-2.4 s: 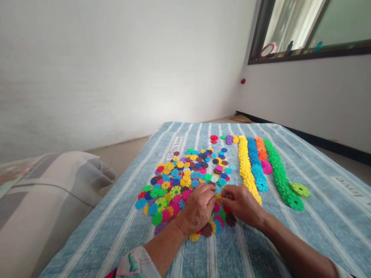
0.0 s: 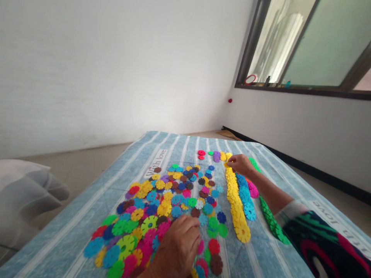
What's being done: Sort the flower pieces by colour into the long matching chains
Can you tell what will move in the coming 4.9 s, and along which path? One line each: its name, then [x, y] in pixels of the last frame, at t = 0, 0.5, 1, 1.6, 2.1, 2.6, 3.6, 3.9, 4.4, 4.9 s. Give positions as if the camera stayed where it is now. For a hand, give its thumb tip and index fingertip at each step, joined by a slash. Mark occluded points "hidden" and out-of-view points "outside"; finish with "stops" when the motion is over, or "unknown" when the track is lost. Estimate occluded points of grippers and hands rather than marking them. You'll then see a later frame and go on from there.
yellow flower piece: hidden hidden hidden hidden hidden [168, 208] [169, 208] [170, 209] [196, 232] [203, 240]
right hand: [226, 164]/[228, 167] [222, 159]/[224, 158] [224, 155]/[226, 154] [202, 220]/[204, 230] [204, 240]/[206, 255] [203, 242]/[201, 251] [204, 243]/[203, 252] [204, 241]/[202, 250] [208, 239]/[201, 224] [210, 239]/[213, 254]

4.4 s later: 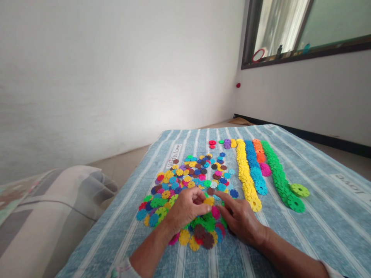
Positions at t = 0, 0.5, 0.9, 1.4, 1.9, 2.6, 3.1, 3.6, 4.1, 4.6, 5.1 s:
yellow flower piece: [209, 202] [215, 207] [237, 191] [254, 200] [253, 201] hidden hidden hidden hidden hidden hidden
small yellow flower piece: hidden hidden hidden hidden hidden [199, 194] [198, 193] [198, 193] [198, 193] [200, 193] [215, 206]
small yellow flower piece: hidden hidden hidden hidden hidden hidden hidden [223, 225] [222, 217] [219, 214] [219, 209]
left hand: [211, 208]/[206, 203] [211, 208]/[206, 204] [205, 199]/[200, 197] [204, 198]/[199, 197] [201, 198]/[199, 195] [199, 198]/[197, 196] [199, 198]/[197, 195] [199, 198]/[197, 196] [198, 197]/[198, 195] [199, 198]/[202, 191] [214, 210]/[217, 205]
right hand: [220, 206]/[213, 197] [221, 206]/[225, 217] [245, 190]/[247, 198] [266, 198]/[265, 207] [251, 201]/[252, 206] [212, 238]/[208, 235] [221, 229]/[216, 217] [223, 227]/[224, 221] [224, 217]/[222, 219] [221, 211]/[221, 219] [219, 207]/[221, 210]

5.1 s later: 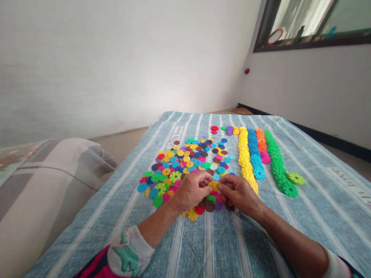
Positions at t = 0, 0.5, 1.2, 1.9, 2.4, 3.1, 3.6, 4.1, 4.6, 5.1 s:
small yellow flower piece: [213, 185] [215, 186] [215, 184] [208, 180] [208, 181] [208, 183] [205, 177] [200, 171] [198, 181] [195, 192]
small yellow flower piece: [217, 188] [217, 186] [217, 185] [235, 131] stops
left hand: [211, 189]/[214, 184] [215, 191]/[219, 187] [211, 188]/[216, 187] [205, 182]/[208, 188] [206, 181]/[209, 187] [206, 183]/[209, 188] [202, 179]/[205, 184] [197, 175]/[201, 177] [194, 190]/[194, 190] [193, 192]/[194, 192]
right hand: [217, 186]/[217, 189] [215, 186]/[216, 189] [218, 184]/[218, 188] [237, 131]/[238, 133] [235, 132]/[237, 132] [233, 132]/[233, 133] [213, 177]/[211, 180] [211, 182]/[209, 178] [212, 183]/[210, 178] [214, 182]/[216, 184]

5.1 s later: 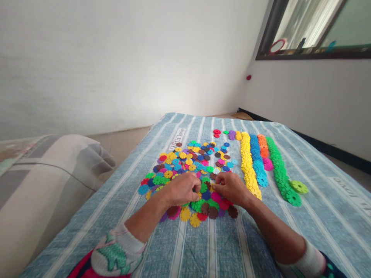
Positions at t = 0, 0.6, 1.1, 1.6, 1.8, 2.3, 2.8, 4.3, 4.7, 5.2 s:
small yellow flower piece: [198, 196] [198, 196] [200, 194] [205, 188] [206, 191] [207, 191] [207, 190] [208, 187] stops
left hand: [196, 196]/[196, 196] [195, 198]/[197, 196] [200, 196]/[196, 196] [208, 183]/[205, 190] [210, 187]/[207, 191] [210, 189]/[210, 191] [209, 188]/[209, 191] [208, 187]/[207, 189] stops
right hand: [217, 186]/[219, 189] [215, 182]/[220, 188] [209, 188]/[215, 192] [206, 187]/[213, 190] [206, 188]/[213, 190] [206, 187]/[211, 191] [208, 184]/[211, 190] [216, 187]/[212, 176] [214, 190]/[216, 190] [224, 181]/[223, 186]

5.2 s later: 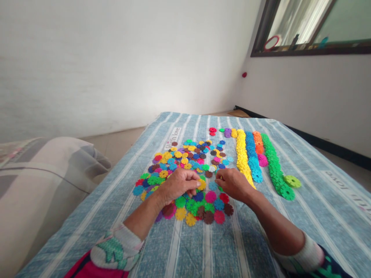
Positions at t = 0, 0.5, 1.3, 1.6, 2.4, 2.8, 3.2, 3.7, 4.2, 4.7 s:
small yellow flower piece: hidden hidden hidden hidden [217, 177] [218, 177] [210, 187] [207, 185] stops
right hand: [219, 179]/[219, 184] [227, 172]/[227, 174] [220, 176]/[222, 175] [219, 178]/[221, 179] [221, 177]/[223, 178] [220, 176]/[224, 183] [212, 187]/[216, 192] [209, 185]/[212, 190] [207, 184]/[208, 190] [206, 187]/[207, 190]

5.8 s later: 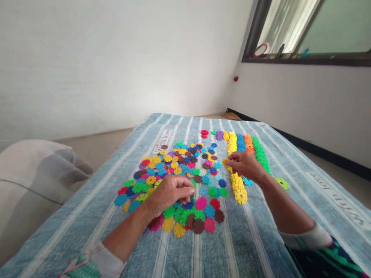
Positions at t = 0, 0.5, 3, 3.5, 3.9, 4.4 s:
small yellow flower piece: [226, 163] [231, 143] hidden hidden hidden hidden
small yellow flower piece: [226, 162] [231, 142] hidden hidden hidden hidden
left hand: [195, 191]/[194, 193] [194, 191]/[193, 193] [194, 191]/[193, 190] [188, 185]/[189, 187] [176, 175]/[176, 178] [162, 167]/[162, 169]
right hand: [226, 162]/[228, 167] [233, 143]/[234, 146] unknown

